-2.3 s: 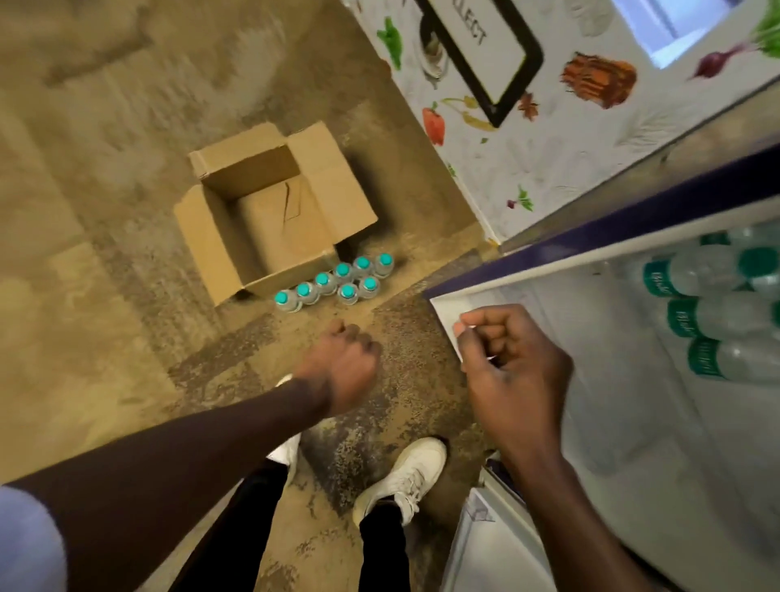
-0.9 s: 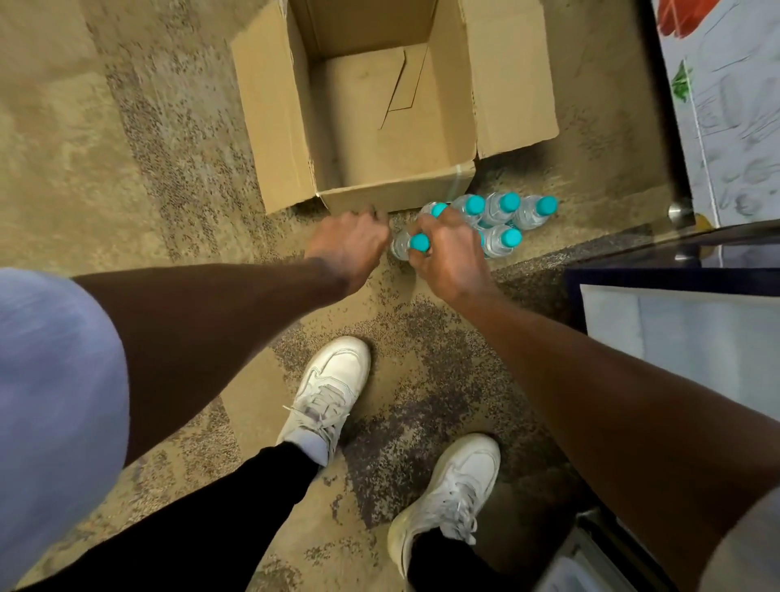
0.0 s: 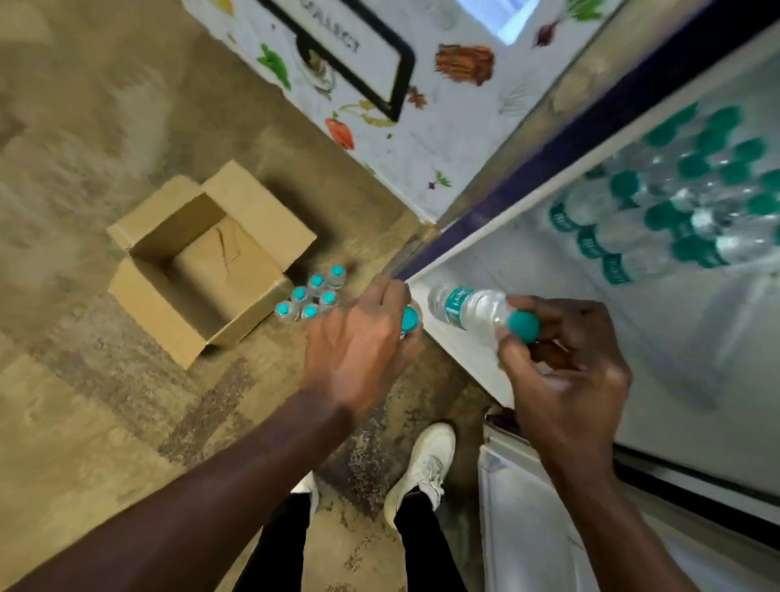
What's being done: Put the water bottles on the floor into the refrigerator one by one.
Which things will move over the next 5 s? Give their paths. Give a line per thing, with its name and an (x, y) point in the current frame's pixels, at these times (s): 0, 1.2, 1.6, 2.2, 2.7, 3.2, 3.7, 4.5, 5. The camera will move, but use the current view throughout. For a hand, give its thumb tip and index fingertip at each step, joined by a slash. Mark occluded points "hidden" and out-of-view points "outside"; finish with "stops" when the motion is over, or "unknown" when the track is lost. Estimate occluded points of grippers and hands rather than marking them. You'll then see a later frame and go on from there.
small water bottle with teal cap: (408, 319) (586, 359) (573, 352) (574, 316) (668, 313) outside (751, 258) (713, 255) (705, 244)
small water bottle with teal cap: (478, 311) (721, 218) (685, 215) stops
left hand: (416, 327)/(399, 304) (597, 365)/(578, 341) (587, 365)/(573, 336) (597, 321)/(583, 298) (743, 330)/(674, 292) (562, 319)/(547, 215) (521, 333)/(543, 219) (524, 336)/(539, 217) (515, 339)/(537, 220)
right hand: (510, 329)/(520, 302) (755, 211)/(762, 193) (714, 213)/(719, 193) (624, 325)/(628, 289) (642, 327)/(682, 298) outside (753, 251)/outside (747, 228)/(763, 232) (740, 218)/(760, 214)

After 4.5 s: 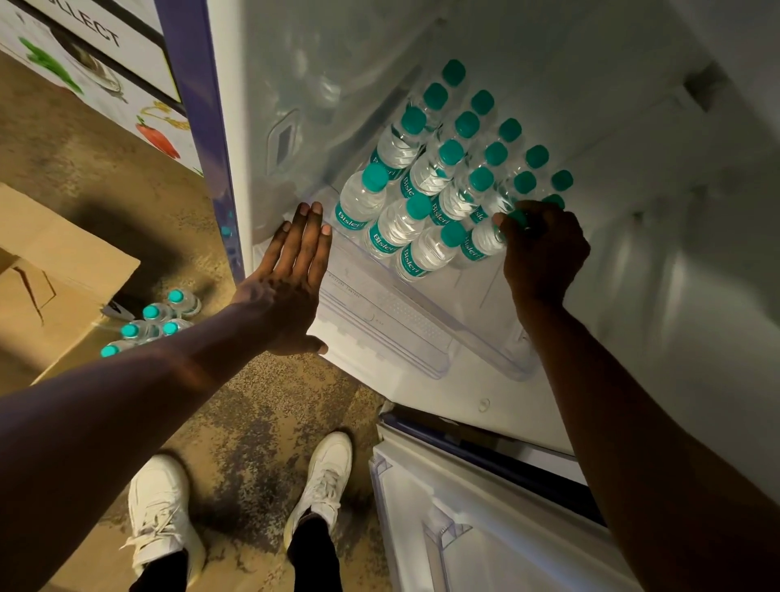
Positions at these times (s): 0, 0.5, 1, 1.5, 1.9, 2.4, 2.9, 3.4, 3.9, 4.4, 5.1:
small water bottle with teal cap: (116, 350) (116, 350) (116, 350) (116, 350) (116, 350) (134, 357) (160, 367) (203, 383) (363, 341) (406, 342) (397, 375)
small water bottle with teal cap: (156, 349) (156, 349) (156, 349) (156, 349) (156, 349) (154, 352) (181, 393) (264, 388) (485, 319) (566, 282) (512, 251)
left hand: (336, 344)/(319, 219) (332, 348)/(321, 221) (302, 316)/(305, 235) (98, 443)/(89, 443) (83, 392)/(74, 398) (114, 366)/(110, 351) (134, 387)/(108, 369) (219, 385)/(190, 365) (397, 345)/(359, 323) (437, 347)/(401, 321) (422, 382)/(394, 357)
right hand: (503, 207)/(522, 209) (496, 199)/(516, 193) (442, 238)/(461, 230) (168, 394)/(161, 389) (140, 373)/(140, 348) (144, 356)/(148, 337) (173, 402)/(187, 381) (268, 401)/(287, 381) (549, 327)/(573, 314) (611, 282)/(630, 270) (533, 237)/(550, 234)

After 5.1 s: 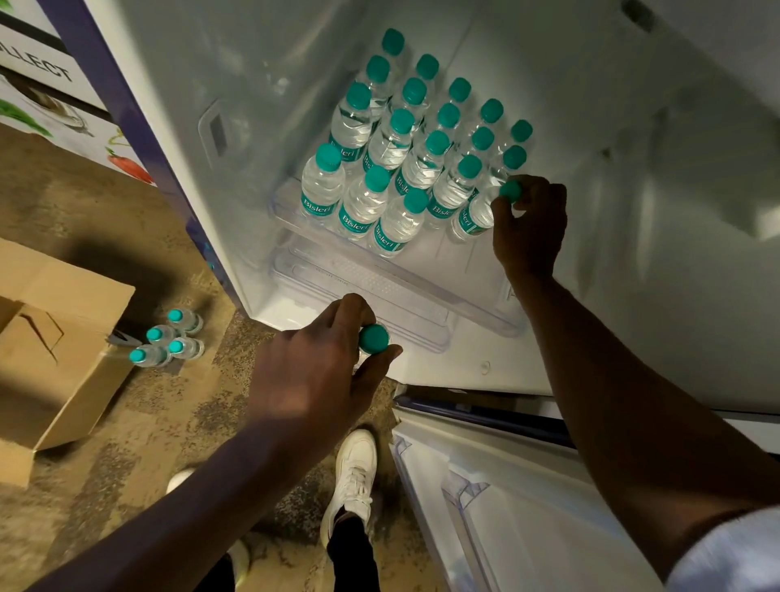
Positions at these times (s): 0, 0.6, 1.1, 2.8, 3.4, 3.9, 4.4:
small water bottle with teal cap: (370, 339) (367, 341) (353, 321) (537, 187) (541, 168) stops
left hand: (399, 344)/(369, 325) (393, 348)/(365, 328) (378, 327)/(350, 311) (317, 336)/(297, 218) (321, 344)/(293, 214) (294, 327)/(276, 250) (117, 437)/(108, 440)
right hand: (498, 191)/(516, 185) (494, 185)/(514, 178) (466, 247)/(501, 219) (522, 197)/(549, 175) (516, 185)/(547, 162) (460, 269)/(473, 252) (234, 383)/(215, 375)

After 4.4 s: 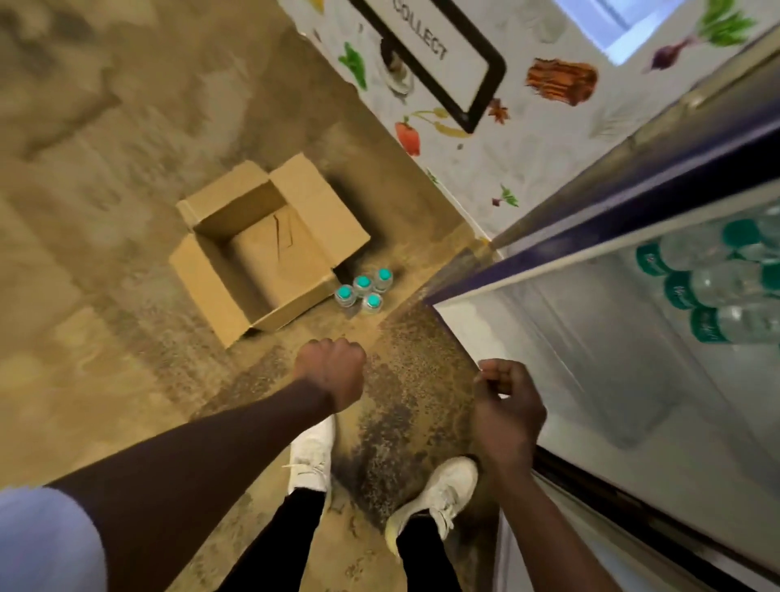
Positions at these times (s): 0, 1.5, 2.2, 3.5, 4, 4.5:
small water bottle with teal cap: (346, 298) hidden (440, 332) (663, 416) (624, 433) (655, 429)
small water bottle with teal cap: (372, 303) (372, 312) (467, 359) outside outside outside
left hand: (358, 367)/(348, 364) (347, 317)/(340, 316) (444, 341)/(433, 316) (671, 432)/(663, 402) (625, 451)/(628, 421) (658, 448)/(655, 416)
right hand: (481, 381)/(479, 368) (377, 313)/(386, 302) (479, 365)/(494, 352) outside outside outside

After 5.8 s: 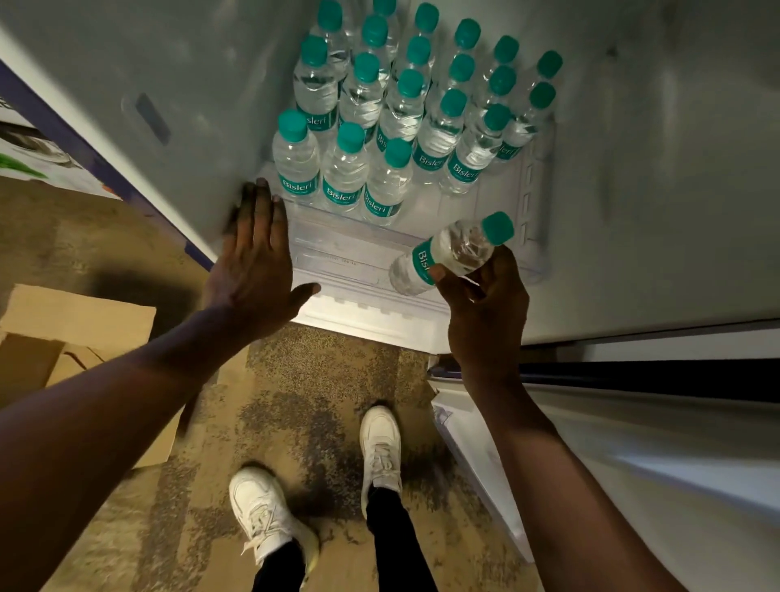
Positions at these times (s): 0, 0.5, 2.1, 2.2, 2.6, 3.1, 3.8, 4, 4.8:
small water bottle with teal cap: (448, 254) (520, 193) (518, 150) stops
small water bottle with teal cap: (194, 349) (194, 349) (194, 349) (194, 349) (194, 349) (194, 349) hidden hidden (214, 376)
small water bottle with teal cap: (209, 330) (209, 330) (209, 330) (209, 330) (209, 330) (209, 330) (203, 336) (209, 336) (259, 380)
left hand: (328, 282)/(275, 192) (315, 323)/(276, 196) unknown
right hand: (437, 269)/(474, 241) (499, 203)/(547, 187) (478, 198)/(525, 183) unknown

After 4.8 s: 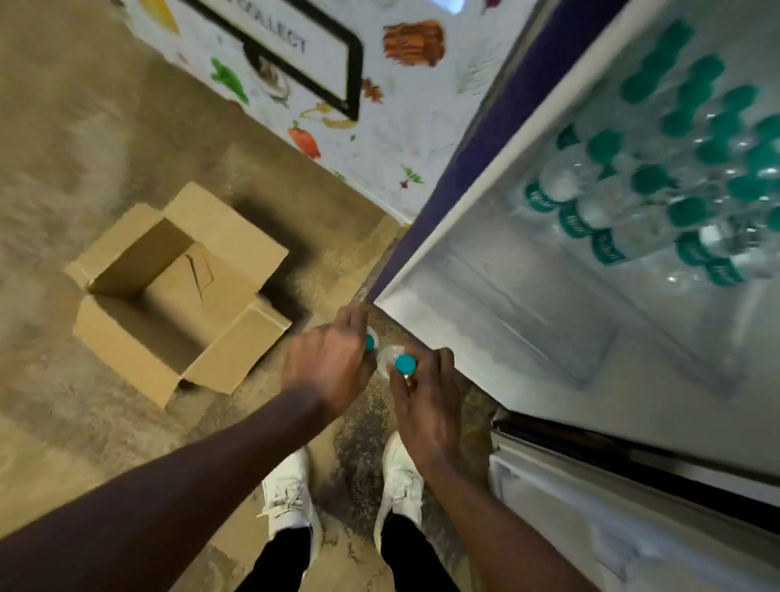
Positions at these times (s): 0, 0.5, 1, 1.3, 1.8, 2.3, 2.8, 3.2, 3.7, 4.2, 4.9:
small water bottle with teal cap: (368, 341) (582, 353) outside outside (728, 281) outside (753, 264) (725, 261) stops
small water bottle with teal cap: (395, 363) (647, 381) outside outside outside (778, 306) (769, 301) stops
small water bottle with teal cap: (567, 175) (567, 175) (567, 175) (567, 175) (567, 175) (567, 175) (567, 175) (569, 171) (573, 162) (583, 151) (588, 149)
left hand: (374, 348)/(357, 324) (590, 365)/(566, 339) outside outside (748, 251)/(766, 211) (726, 293)/(750, 244) (519, 289)/(512, 211) (490, 311)/(517, 204) (487, 325)/(513, 205) (494, 322)/(513, 205) (495, 327)/(507, 201)
right hand: (398, 370)/(415, 366) (669, 376)/(704, 384) outside outside outside (769, 303)/outside (777, 200)/outside (603, 160)/(628, 111) (603, 136)/(625, 97) (611, 118)/(629, 87) (621, 197)/(645, 156)

